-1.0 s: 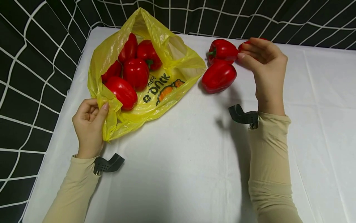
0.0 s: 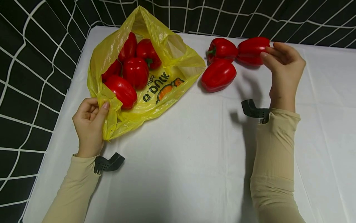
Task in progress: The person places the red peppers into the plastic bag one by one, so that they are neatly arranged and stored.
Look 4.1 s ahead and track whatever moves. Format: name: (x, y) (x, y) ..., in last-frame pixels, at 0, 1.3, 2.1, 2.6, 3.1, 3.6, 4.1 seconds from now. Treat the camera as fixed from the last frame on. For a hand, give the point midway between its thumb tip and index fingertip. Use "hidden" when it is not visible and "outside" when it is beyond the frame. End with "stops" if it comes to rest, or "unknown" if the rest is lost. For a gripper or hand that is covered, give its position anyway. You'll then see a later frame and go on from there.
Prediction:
right hand: (267, 53) (269, 61) (265, 58) (262, 59) (262, 61) stops

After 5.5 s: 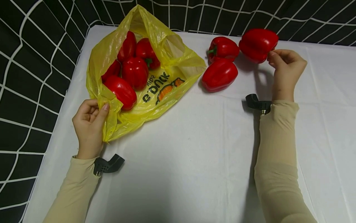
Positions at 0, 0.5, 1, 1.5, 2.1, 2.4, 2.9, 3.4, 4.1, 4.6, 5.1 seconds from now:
red bell pepper: (258, 45) (262, 37) (264, 27) (254, 22) (234, 26) (221, 32) (189, 50) (165, 71) (158, 80) (166, 76) (171, 71)
right hand: (271, 56) (276, 49) (279, 42) (274, 37) (259, 37) (247, 42) (219, 55) (192, 73) (186, 81) (190, 79) (193, 75)

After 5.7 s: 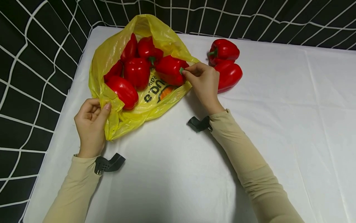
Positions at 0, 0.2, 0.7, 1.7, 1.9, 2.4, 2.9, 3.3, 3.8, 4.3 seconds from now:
red bell pepper: (171, 71) (168, 70) (166, 69) (164, 67) stops
right hand: (192, 74) (189, 74) (187, 73) (184, 74) (185, 73) (189, 72) (204, 77) (222, 78) (237, 73) (236, 75)

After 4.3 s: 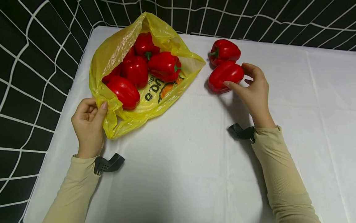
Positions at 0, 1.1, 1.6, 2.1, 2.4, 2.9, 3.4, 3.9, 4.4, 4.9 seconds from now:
left hand: (120, 102) (122, 102) (120, 102) (112, 101) (104, 99) (98, 98) (105, 99) stops
right hand: (237, 76) (231, 81) stops

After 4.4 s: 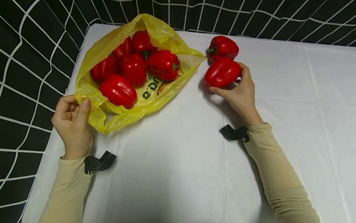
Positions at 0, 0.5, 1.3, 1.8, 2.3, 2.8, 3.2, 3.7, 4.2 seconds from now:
red bell pepper: (222, 72) (222, 71) (213, 68) (192, 65) (172, 70) (163, 77) (157, 83) (154, 89) (153, 91)
right hand: (226, 78) (227, 77) (218, 74) (199, 71) (181, 76) (173, 80) (168, 87) (165, 92) (167, 93)

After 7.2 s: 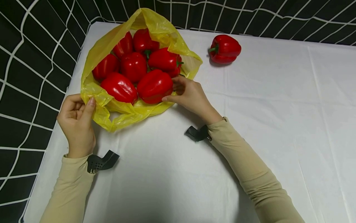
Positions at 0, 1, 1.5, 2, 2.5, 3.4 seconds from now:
right hand: (175, 93) (186, 104) (197, 81) (218, 66) (234, 59) (240, 59)

